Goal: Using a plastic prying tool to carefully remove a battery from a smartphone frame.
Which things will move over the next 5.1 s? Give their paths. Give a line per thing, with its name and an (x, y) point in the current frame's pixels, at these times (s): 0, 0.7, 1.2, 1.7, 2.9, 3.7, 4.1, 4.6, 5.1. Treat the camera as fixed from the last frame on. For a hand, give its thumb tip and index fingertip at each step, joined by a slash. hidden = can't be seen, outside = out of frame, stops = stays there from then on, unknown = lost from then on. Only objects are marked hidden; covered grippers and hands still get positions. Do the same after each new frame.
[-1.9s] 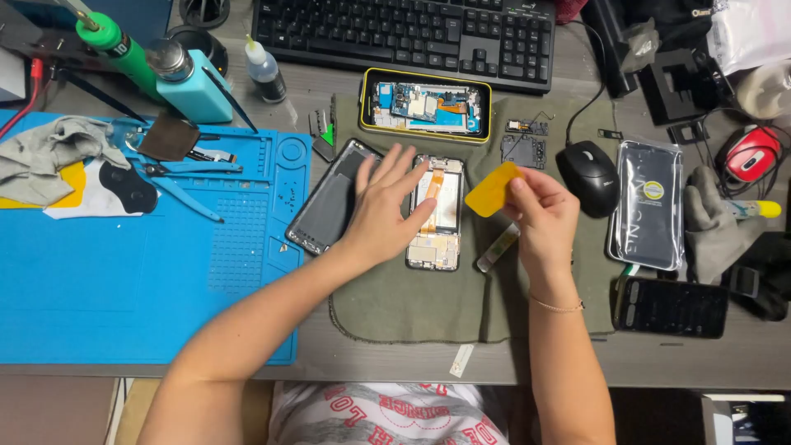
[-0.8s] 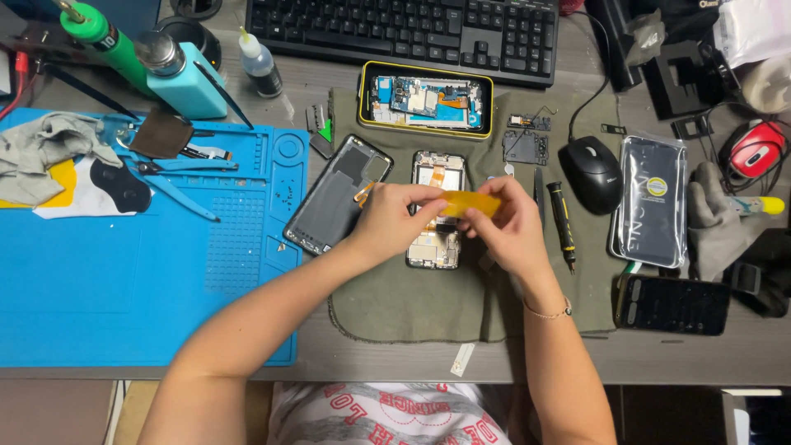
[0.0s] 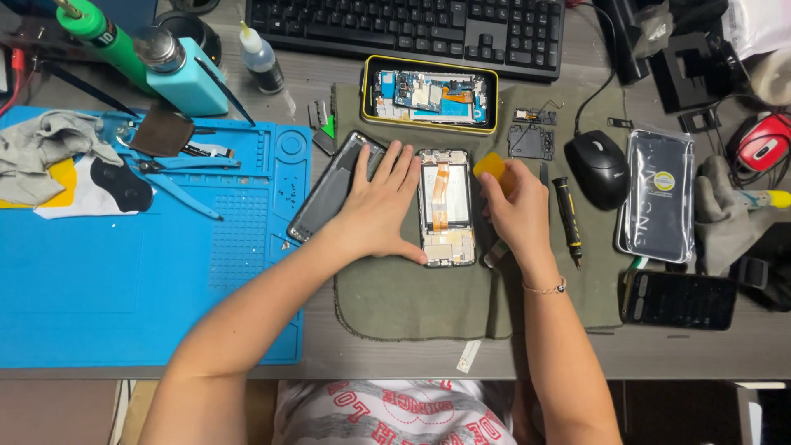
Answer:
yellow plastic prying card: (492, 169) (485, 168) (481, 164) (477, 164) (476, 163) (478, 165) (478, 166) (481, 170) (481, 172)

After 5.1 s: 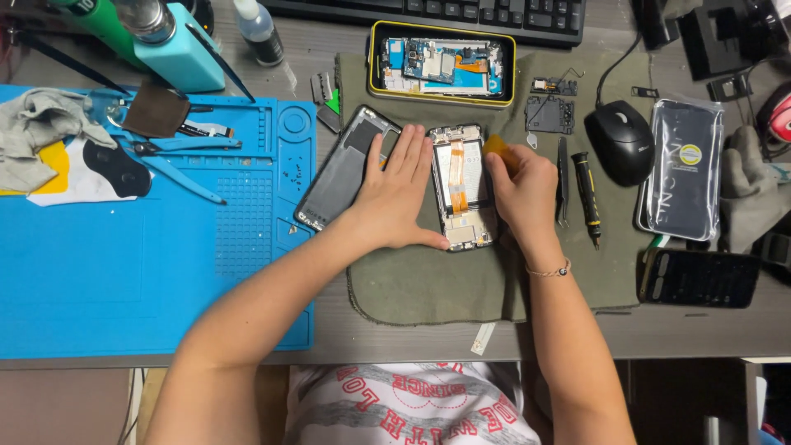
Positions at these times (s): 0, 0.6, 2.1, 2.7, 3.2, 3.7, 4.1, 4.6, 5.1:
yellow plastic prying card: (497, 148) (498, 151) (499, 158) stops
right hand: (491, 155)/(498, 148) (495, 157)/(504, 149) (492, 167)/(503, 157) (492, 170)/(506, 159) (492, 170)/(506, 156) (495, 172)/(500, 167) (495, 171)/(500, 166) (495, 175)/(500, 170) (500, 173)/(509, 166)

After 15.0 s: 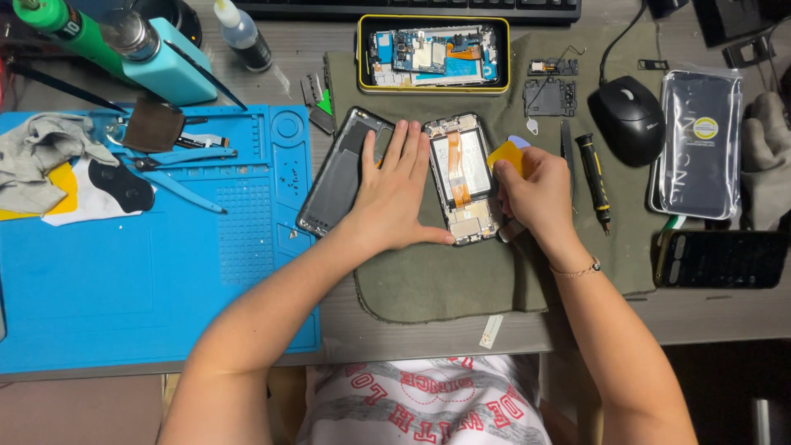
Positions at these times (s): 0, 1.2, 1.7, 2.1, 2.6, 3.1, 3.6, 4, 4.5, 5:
yellow plastic prying card: (507, 157) (504, 157) (505, 156) (505, 151) (504, 156) (504, 164) (504, 165) (505, 168) (509, 180) (511, 178)
right hand: (501, 165)/(505, 160) (500, 164)/(501, 153) (496, 165)/(498, 161) (495, 159)/(499, 161) (496, 165)/(503, 166) (495, 174)/(501, 175) (495, 175)/(502, 175) (493, 179)/(501, 175) (501, 190)/(509, 188) (503, 187)/(508, 189)

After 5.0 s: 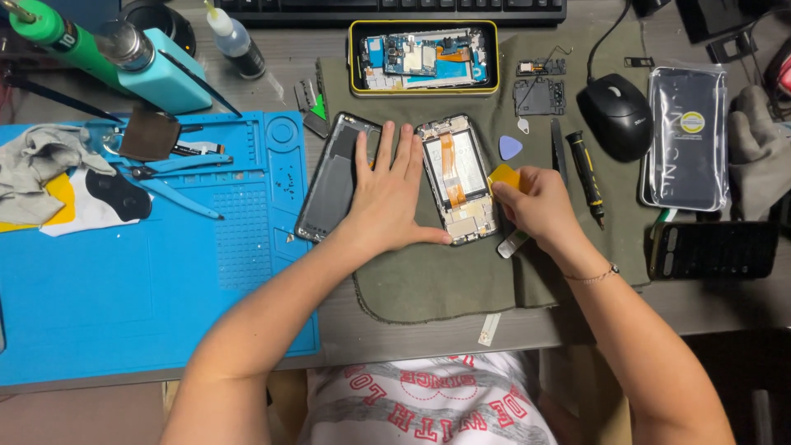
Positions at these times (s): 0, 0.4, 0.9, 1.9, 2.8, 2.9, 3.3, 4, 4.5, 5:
yellow plastic prying card: (504, 178) (503, 175) (499, 169) (495, 159) (524, 167) (524, 165) (523, 154) (538, 145) (505, 146) (504, 149)
right hand: (497, 187)/(502, 188) (497, 183)/(503, 185) (490, 178)/(501, 171) (490, 169)/(498, 165) (503, 174)/(505, 161) (500, 177)/(506, 163) (504, 156)/(509, 139) (516, 151)/(526, 144) (497, 160)/(499, 155) (495, 161)/(500, 152)

